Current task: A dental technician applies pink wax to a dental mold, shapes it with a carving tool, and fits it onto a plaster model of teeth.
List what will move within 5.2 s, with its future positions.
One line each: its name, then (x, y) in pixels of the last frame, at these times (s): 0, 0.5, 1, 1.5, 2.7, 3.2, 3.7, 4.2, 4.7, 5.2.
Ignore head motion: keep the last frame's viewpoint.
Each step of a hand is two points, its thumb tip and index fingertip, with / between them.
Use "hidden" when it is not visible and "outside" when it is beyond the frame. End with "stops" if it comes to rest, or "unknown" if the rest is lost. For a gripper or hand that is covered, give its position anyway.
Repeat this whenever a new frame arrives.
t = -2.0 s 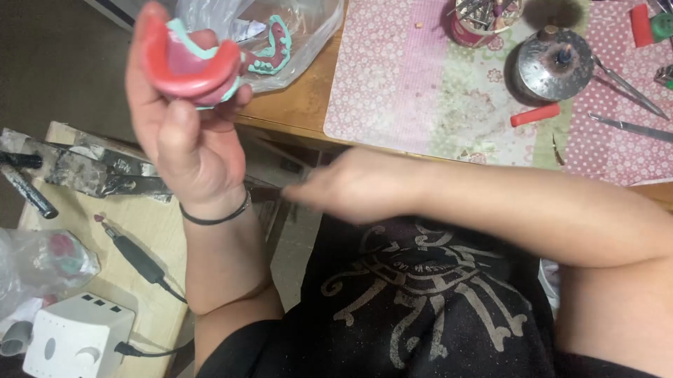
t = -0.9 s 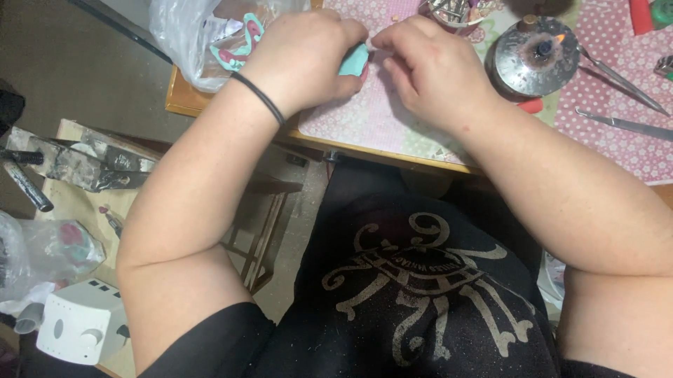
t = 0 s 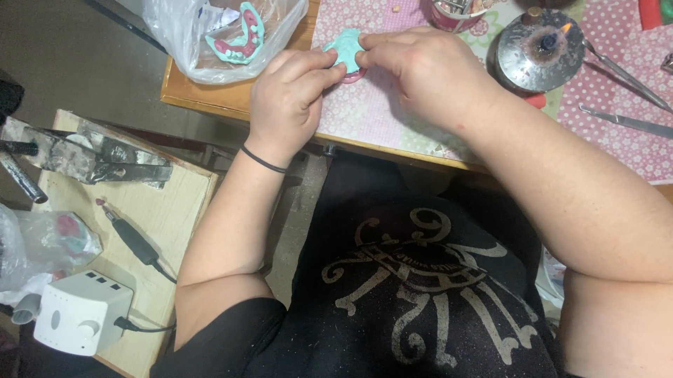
horseshoe-shaped turquoise teeth model: (239, 42) (239, 42) (239, 42) (239, 42) (245, 32) (238, 46) (458, 96) (453, 94) stops
red wax strip: (536, 101) (536, 101) (536, 101) (536, 101) (536, 101) (509, 113) (554, 112) (435, 122) (425, 116) (427, 115)
left hand: (331, 72)/(342, 71) (330, 71)/(341, 70) (319, 73)/(340, 62) (331, 74)/(345, 76) (234, 64)/(227, 40) (221, 69)/(214, 51) (447, 123)/(454, 111) (447, 133)/(446, 89) (432, 122)/(434, 104) (424, 117)/(430, 106)
right hand: (376, 72)/(359, 60) (369, 73)/(358, 61) (380, 50)/(353, 37) (383, 59)/(360, 51) outside/(668, 5) (520, 121)/(519, 103) (559, 114)/(580, 114) (445, 125)/(465, 111) (439, 126)/(442, 101) (442, 123)/(439, 111)

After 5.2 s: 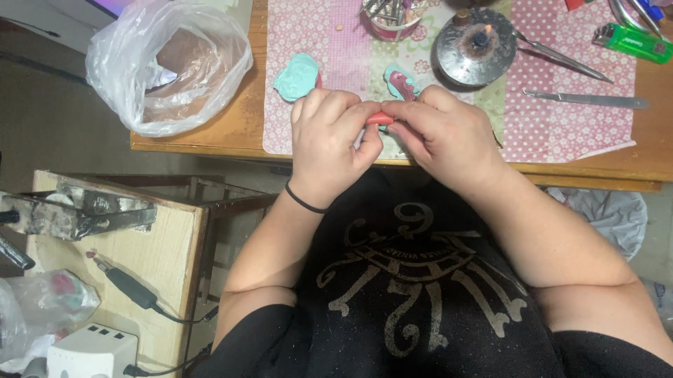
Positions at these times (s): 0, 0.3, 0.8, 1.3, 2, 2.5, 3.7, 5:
red wax strip: (380, 119) (409, 122) (550, 111) (555, 106) (558, 106) (556, 105) hidden (496, 100)
flat steel scalpel: (587, 100) (587, 100) (590, 112) (551, 126) (549, 124) (546, 121) (597, 88) (629, 105)
left hand: (375, 122)/(378, 111) (399, 127)/(405, 114) (542, 118)/(513, 120) (544, 112)/(528, 109) (547, 113)/(530, 114) (543, 111)/(528, 112) (577, 105)/(566, 114) (532, 142)/(522, 122)
right hand: (393, 125)/(388, 114) (450, 121)/(451, 104) (617, 131)/(605, 108) (569, 155)/(565, 131) (574, 150)/(562, 130) (574, 151)/(560, 137) (617, 91)/(619, 90) (512, 136)/(492, 135)

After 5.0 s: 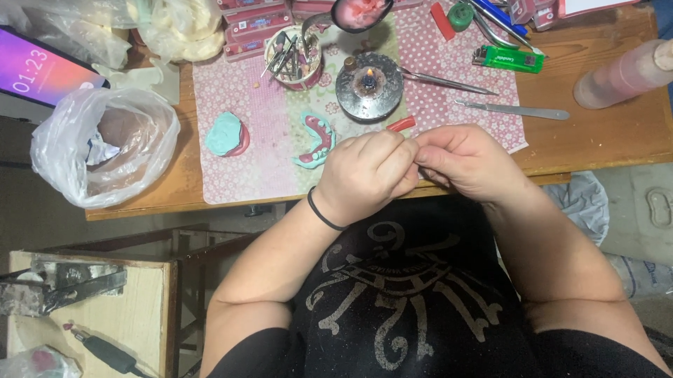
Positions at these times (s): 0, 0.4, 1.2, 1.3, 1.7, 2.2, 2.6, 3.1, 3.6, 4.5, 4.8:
horseshoe-shaped turquoise teeth model: (318, 142) (318, 142) (318, 142) (318, 142) (318, 142) (318, 142) (318, 142) (306, 139) (300, 141) (305, 140) (307, 149)
small red wax piece: (416, 153) (414, 156) (411, 169) (409, 173) (403, 171) (393, 91) (380, 71) (306, 158) (309, 162) (309, 163) (303, 166)
left hand: (419, 162)/(412, 145) (414, 159)/(413, 147) (420, 179)/(421, 162) (420, 187)/(419, 171) (419, 179)/(420, 169) (354, 189)/(328, 131) (309, 182)/(284, 141) (311, 170)/(286, 138) (309, 173)/(285, 139) (310, 175)/(284, 143) (312, 182)/(300, 160)
right hand: (416, 155)/(401, 157) (419, 153)/(399, 154) (417, 172)/(418, 164) (412, 179)/(417, 173) (408, 177)/(410, 168) (390, 96)/(390, 84) (377, 78)/(378, 60) (307, 164)/(301, 153) (314, 165)/(312, 156) (313, 171)/(304, 152) (319, 171)/(307, 150)

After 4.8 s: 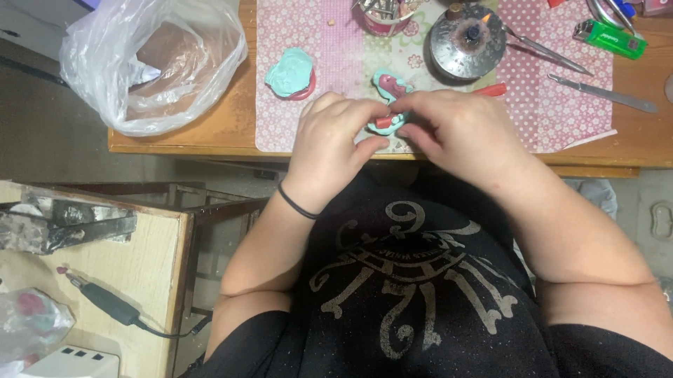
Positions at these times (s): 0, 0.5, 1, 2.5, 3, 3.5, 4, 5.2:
horseshoe-shaped turquoise teeth model: (390, 105) (395, 101) (394, 101) (425, 100) (395, 103) stops
red wax strip: (491, 91) (491, 91) (491, 91) (491, 91) (507, 94) (540, 94) (539, 93) (544, 89)
flat steel scalpel: (604, 94) (604, 94) (604, 94) (586, 92) (596, 97) (590, 106) (568, 111) (566, 110)
small red wax piece: (383, 123) (377, 124) (379, 125) hidden (376, 98) stops
left hand: (390, 142)/(384, 116) (381, 125)/(379, 118) (387, 125)/(383, 121) (441, 125)/(434, 92) (469, 99)/(488, 105) (548, 102)/(527, 101) (549, 99)/(523, 103) (546, 97)/(533, 96)
right hand: (402, 131)/(394, 105) (393, 127)/(391, 110) (394, 125)/(393, 110) (615, 110)/(620, 89) (631, 115)/(618, 102) (604, 132)/(605, 105) (581, 139)/(574, 112) (570, 134)/(568, 125)

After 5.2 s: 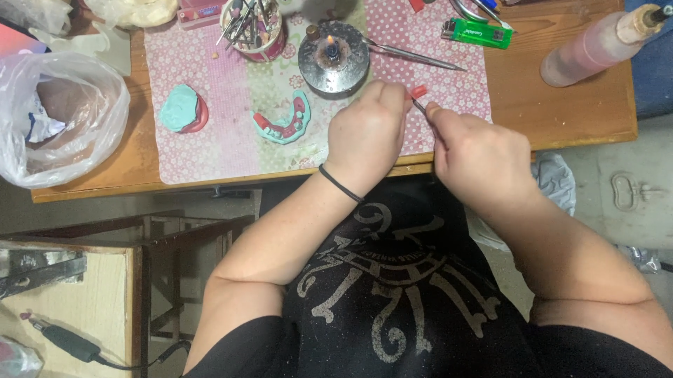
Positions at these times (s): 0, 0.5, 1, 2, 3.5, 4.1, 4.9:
flat steel scalpel: (424, 111) (473, 89) (497, 92) stops
small red wax piece: hidden hidden (433, 138) (351, 139) (327, 133) (340, 46) (275, 130)
left hand: (407, 101)/(396, 102) (404, 90)/(417, 73) (429, 139)/(425, 127) (353, 140)/(348, 128) (329, 144)/(320, 123) (290, 150)/(247, 90) (282, 147)/(244, 89)
right hand: (436, 133)/(436, 124) (490, 97)/(493, 94) (434, 132)/(430, 138) (357, 136)/(350, 138) (332, 134)/(330, 126) (345, 44)/(348, 31) (289, 139)/(276, 116)

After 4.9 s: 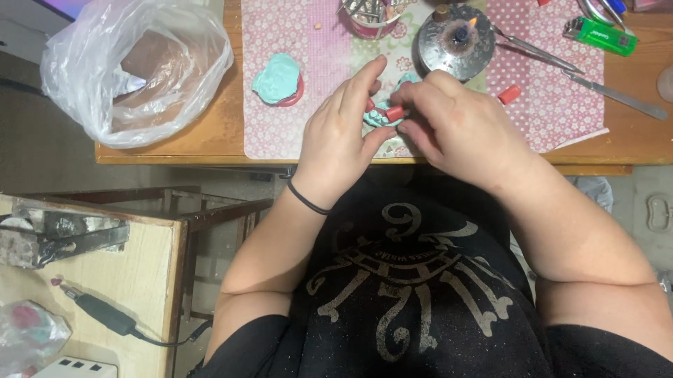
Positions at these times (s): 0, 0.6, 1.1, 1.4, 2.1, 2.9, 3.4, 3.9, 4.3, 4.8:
red wax strip: (509, 94) (509, 94) (509, 94) (509, 94) (509, 94) (509, 94) (509, 94) (510, 97) (504, 100) (438, 110)
small red wax piece: (369, 105) (369, 105) (369, 105) (369, 105) (369, 105) (369, 105) (369, 103) (372, 98) (375, 77) (379, 70)
small red wax piece: (394, 113) (389, 113) (398, 112) (495, 28) (395, 119) (393, 120) (396, 121) (393, 121) (381, 110) (373, 102)
left hand: (391, 132)/(380, 65) (392, 133)/(382, 64) (392, 136)/(381, 65) (395, 133)/(381, 66) (391, 134)/(381, 64) (396, 134)/(375, 59) (391, 136)/(382, 56) (410, 134)/(382, 48) (389, 120)/(379, 34) (380, 119)/(385, 33)
right hand: (407, 124)/(401, 98) (404, 114)/(397, 109) (397, 111)/(395, 105) (478, 37)/(497, 25) (398, 117)/(406, 113) (396, 117)/(399, 115) (418, 129)/(416, 94) (515, 93)/(523, 90) (511, 101)/(509, 93) (438, 119)/(439, 107)

